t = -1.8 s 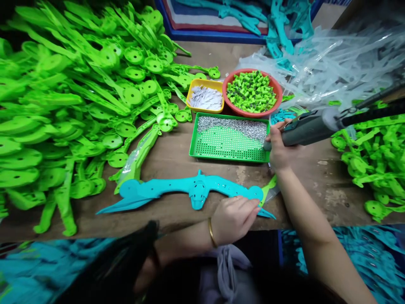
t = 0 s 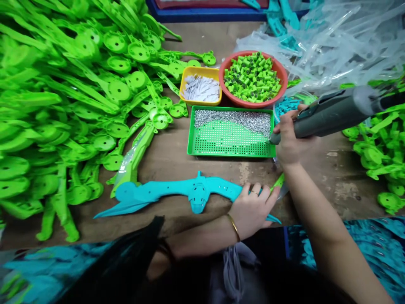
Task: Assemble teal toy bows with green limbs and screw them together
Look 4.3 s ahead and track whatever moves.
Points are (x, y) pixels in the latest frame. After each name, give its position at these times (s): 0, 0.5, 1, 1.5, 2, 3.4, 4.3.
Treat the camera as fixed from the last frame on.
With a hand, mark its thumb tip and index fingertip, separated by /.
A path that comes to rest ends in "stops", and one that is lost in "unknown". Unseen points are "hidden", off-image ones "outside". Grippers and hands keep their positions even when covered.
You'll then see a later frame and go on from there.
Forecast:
grey electric screwdriver: (329, 114) (341, 118) outside outside outside outside outside
teal toy bow with green limbs: (199, 193) (199, 193) (199, 193) (199, 193) (199, 193) (276, 198) (333, 239)
left hand: (274, 224)/(278, 188) (271, 224)/(278, 188) (271, 225)/(274, 190) (267, 223)/(276, 191) (259, 224)/(260, 208) (116, 247)/(76, 203) (175, 252)/(178, 227)
right hand: (285, 116)/(293, 109) (284, 116)/(287, 113) (353, 140)/(365, 134) (333, 137)/(333, 142) (338, 166)/(359, 142) unknown

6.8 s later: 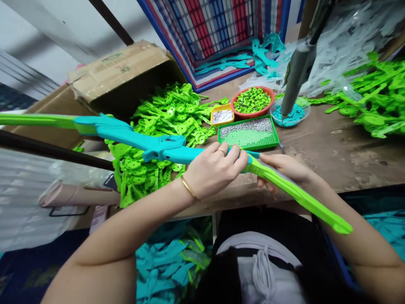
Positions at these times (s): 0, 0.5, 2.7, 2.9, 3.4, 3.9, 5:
teal toy bow with green limbs: (165, 149) (166, 154) (266, 160) (271, 160) (265, 159) (256, 159) (258, 162)
left hand: (239, 165)/(241, 157) (245, 171)/(238, 165) (196, 173)/(191, 166) (206, 183)/(199, 176) (201, 187)/(197, 177) (192, 188)/(189, 177) (206, 183)/(201, 180)
right hand: (259, 154)/(256, 173) (277, 174)/(279, 168) (232, 176)/(228, 163) (211, 182)/(214, 177) (205, 184)/(206, 181) (193, 184)/(193, 184) (212, 183)/(216, 176)

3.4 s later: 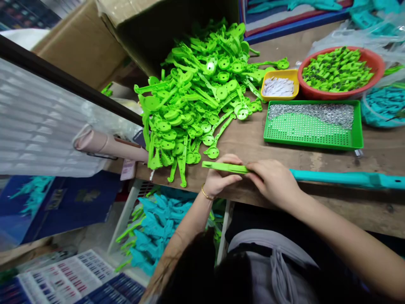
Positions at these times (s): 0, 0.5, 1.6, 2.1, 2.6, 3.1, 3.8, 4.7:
teal toy bow with green limbs: (373, 180) (362, 177) (348, 176) (317, 193) (187, 184) (209, 169) (220, 159) (241, 168)
left hand: (245, 179)/(242, 165) (235, 177)/(234, 163) (250, 175)/(241, 167) (281, 218)/(275, 204) (195, 192)/(179, 171) (211, 174)/(201, 160) (222, 168)/(213, 147) (245, 174)/(233, 155)
right hand: (248, 175)/(248, 170) (237, 173)/(235, 171) (256, 176)/(260, 168) (322, 202)/(311, 172) (354, 104)/(335, 91) (286, 85)/(285, 86) (303, 65)/(293, 64) (257, 144)/(257, 140)

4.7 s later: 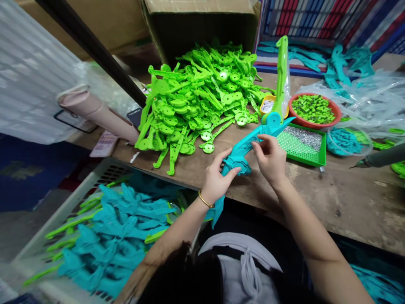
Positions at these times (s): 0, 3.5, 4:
left hand: (239, 168)/(231, 150) (288, 247)/(307, 257) outside

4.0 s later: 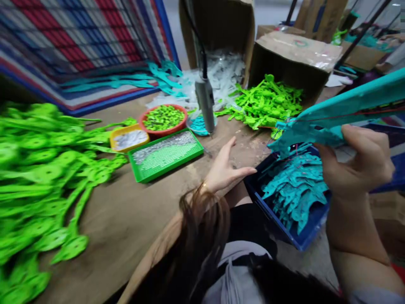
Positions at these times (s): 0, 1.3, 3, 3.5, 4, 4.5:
teal bow half shell with wires: (329, 127) (276, 101) (192, 193) (193, 193) (193, 193) (189, 193)
left hand: (256, 171)/(240, 137) (197, 182)/(210, 156) (138, 249)/(139, 243) (109, 256)/(114, 253) (112, 251)/(117, 248) (151, 254)/(144, 245)
right hand: (314, 147)/(344, 128) (265, 140)/(294, 104) unknown

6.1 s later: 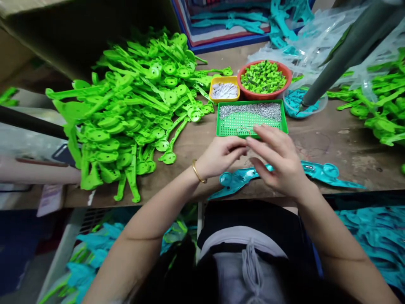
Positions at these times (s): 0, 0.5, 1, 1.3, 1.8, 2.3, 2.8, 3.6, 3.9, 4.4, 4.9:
teal bow half shell with wires: (278, 171) (278, 171) (260, 172) (260, 171) (260, 171) (261, 172) (254, 172) (253, 174) (253, 175) (263, 171) (265, 169)
left hand: (246, 149)/(249, 153) (269, 168)/(269, 154) (244, 177)/(245, 173) (247, 176)/(248, 174) (251, 179)/(251, 176) (252, 176)/(252, 175) (237, 171)/(238, 174) (234, 170)/(234, 174) (233, 170)/(233, 173) (240, 162)/(239, 167) (257, 164)/(256, 167)
right hand: (257, 162)/(246, 146) (310, 143)/(303, 139) (314, 167)/(308, 161) (282, 165)/(280, 163) (276, 167)/(276, 167) (263, 174)/(265, 177) (266, 179)/(262, 176) (266, 182)/(261, 179) (265, 184)/(262, 185) (289, 184)/(310, 163) (294, 179)/(304, 166)

